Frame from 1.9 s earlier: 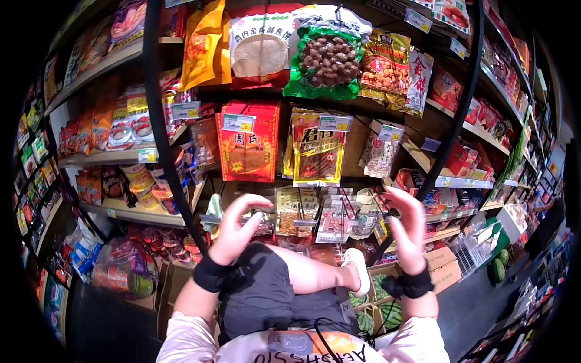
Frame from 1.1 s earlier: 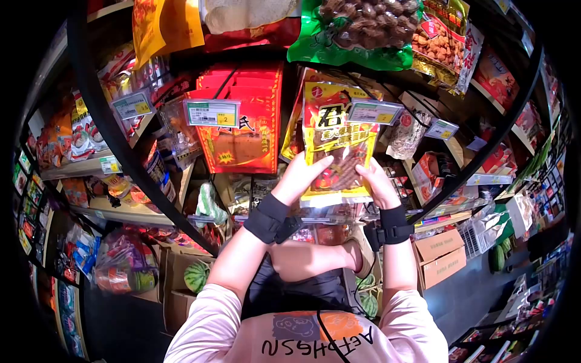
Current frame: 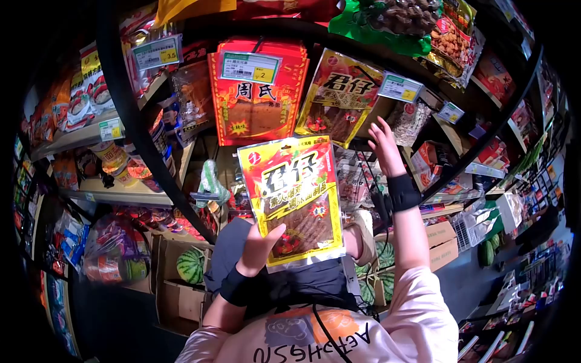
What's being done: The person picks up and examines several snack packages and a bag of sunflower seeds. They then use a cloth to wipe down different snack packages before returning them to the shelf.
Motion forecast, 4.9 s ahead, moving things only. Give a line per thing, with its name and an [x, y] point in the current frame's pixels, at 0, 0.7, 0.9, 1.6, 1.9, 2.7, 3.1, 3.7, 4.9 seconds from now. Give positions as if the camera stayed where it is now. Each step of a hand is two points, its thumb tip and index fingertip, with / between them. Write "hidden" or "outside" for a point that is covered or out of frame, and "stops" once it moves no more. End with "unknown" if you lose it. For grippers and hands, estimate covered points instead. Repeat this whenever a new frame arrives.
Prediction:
yellow and red snack packet: [295, 201] [285, 198] [286, 204] [289, 232] [287, 224] [294, 228] [343, 235] [418, 262] hidden
bunch of yellow and red snack packets: [340, 98] [350, 94] [350, 96] [377, 122] [385, 147] [386, 217] [384, 256] [430, 280] [382, 286]
left hand: [283, 228]/[283, 217] [272, 228]/[270, 212] unknown
right hand: [376, 128]/[377, 119] [337, 120]/[332, 113] [339, 120]/[334, 115] [391, 139]/[374, 134] [401, 160]/[384, 154] [403, 230]/[382, 211] [389, 266]/[373, 252] [429, 292]/[423, 287] [401, 270]/[398, 269]

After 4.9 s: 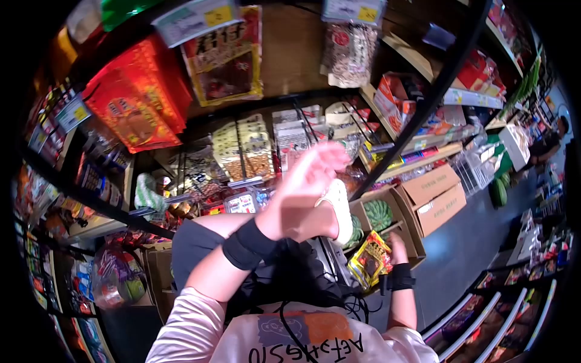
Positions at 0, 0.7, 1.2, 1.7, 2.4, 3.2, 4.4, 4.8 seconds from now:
stack of yellow and red snack packets: [225, 59] [225, 59] [239, 55] [241, 69] [236, 113] [293, 263] [330, 272] [393, 257]
left hand: [335, 176]/[342, 149] [203, 60]/[194, 59] [217, 67]/[211, 75] [204, 70]/[216, 68] [175, 131]/[204, 111] [251, 282]/[265, 259] [313, 280]/[310, 255] [378, 261]/[379, 233]
right hand: [392, 236]/[390, 234] [266, 63]/[269, 59] [256, 51]/[266, 53] [259, 64]/[255, 68] [288, 116]/[284, 100] [378, 253]/[356, 228] [336, 308]/[330, 287] [399, 269]/[392, 260]

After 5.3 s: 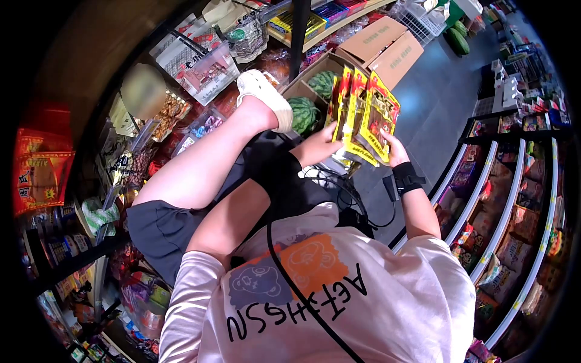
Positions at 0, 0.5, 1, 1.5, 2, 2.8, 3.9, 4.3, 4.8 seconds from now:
stack of yellow and red snack packets: [366, 116] [354, 131] [347, 131] [319, 160] stops
clear packets of orange snack strips: [33, 225] [33, 225] [33, 225] [33, 225] [33, 225] [34, 234] [97, 352] [129, 341] [179, 265]
left hand: [346, 146]/[342, 122] [324, 146]/[324, 133] [304, 139]/[310, 129] [43, 255]/[35, 237] [46, 215]/[48, 208] [47, 240]/[43, 225] [102, 359]/[90, 345] [146, 355]/[140, 344] [188, 268]/[190, 263]
right hand: [383, 131]/[374, 128] [368, 136]/[378, 133] [361, 135]/[364, 126] [327, 116]/[319, 105] [179, 265]/[159, 255] [172, 256]/[159, 248] [184, 267]/[176, 260] [193, 262]/[185, 257] [201, 245]/[196, 241]

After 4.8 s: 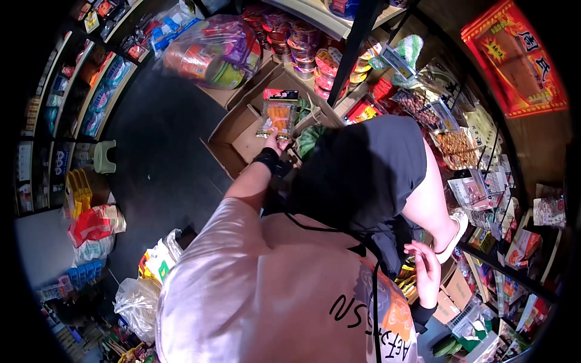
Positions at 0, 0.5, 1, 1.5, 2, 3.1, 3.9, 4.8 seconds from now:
clear packets of orange snack strips: [279, 115] [291, 114] [287, 106] [304, 112] [346, 129] [346, 129] hidden hidden
stack of red tofu snack packets: [516, 64] [516, 64] [516, 64] [516, 64] [521, 52] [546, 99] [511, 227] [514, 218]
left hand: [275, 127]/[280, 129] [287, 129]/[294, 135] [280, 136]/[285, 138] [404, 105]/[406, 109] [517, 39]/[501, 23] unknown
right hand: [417, 255]/[414, 243] [418, 241]/[415, 231] [420, 229]/[417, 217] [488, 220]/[498, 196] [536, 98]/[541, 98] unknown

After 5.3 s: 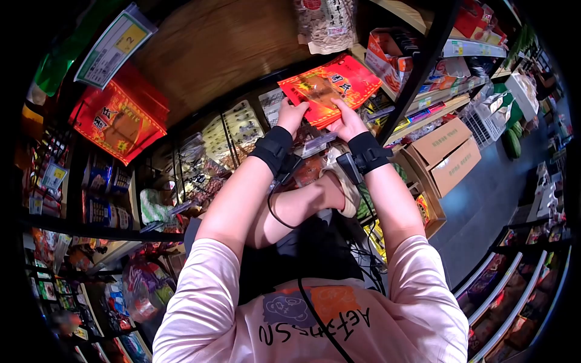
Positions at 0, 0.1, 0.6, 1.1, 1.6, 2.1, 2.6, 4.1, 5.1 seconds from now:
stack of red tofu snack packets: [329, 89] [329, 89] [331, 81] [307, 85] [310, 82] [325, 81] [360, 122] [368, 192] [363, 199]
left hand: [308, 102]/[296, 97] [305, 100]/[295, 98] [276, 85]/[282, 91] [277, 95]/[288, 95] [286, 91]/[290, 92] [301, 94]/[311, 94] [319, 115]/[332, 118] [349, 230]/[354, 222] [94, 167]/[94, 152]
right hand: [333, 99]/[326, 98] [333, 100]/[325, 99] [346, 81]/[342, 81] [323, 76]/[319, 80] [328, 69]/[325, 75] [345, 68]/[345, 72] [393, 114]/[380, 101] [369, 206]/[372, 202] [124, 160]/[126, 121]

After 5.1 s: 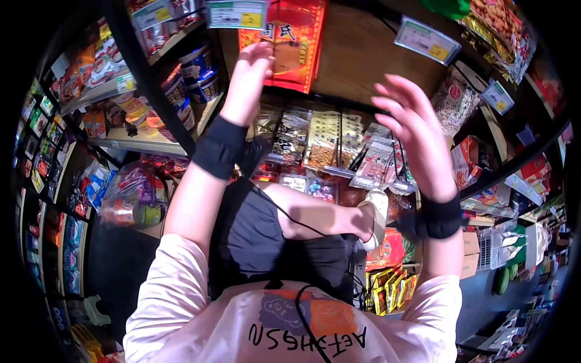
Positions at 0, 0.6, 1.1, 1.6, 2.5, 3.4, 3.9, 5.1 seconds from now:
stack of red tofu snack packets: [286, 44] [279, 51] [275, 67] [286, 142] [415, 265] [393, 245] [379, 247] [379, 247]
stack of red tofu snack packets: hidden hidden hidden hidden [281, 45] [281, 45] [281, 45] [272, 59]
left hand: [268, 55]/[267, 45] [250, 46]/[251, 49] [251, 76]/[252, 62] [262, 179]/[250, 153] [393, 274]/[395, 263] [404, 245]/[409, 246] [282, 77]/[286, 64] [242, 69]/[241, 61]
right hand: [397, 104]/[389, 78] [296, 64]/[302, 65] [310, 73]/[314, 64] [351, 168]/[362, 126] [412, 283]/[415, 279] [400, 257]/[400, 253] [401, 142]/[398, 108] [281, 72]/[286, 56]

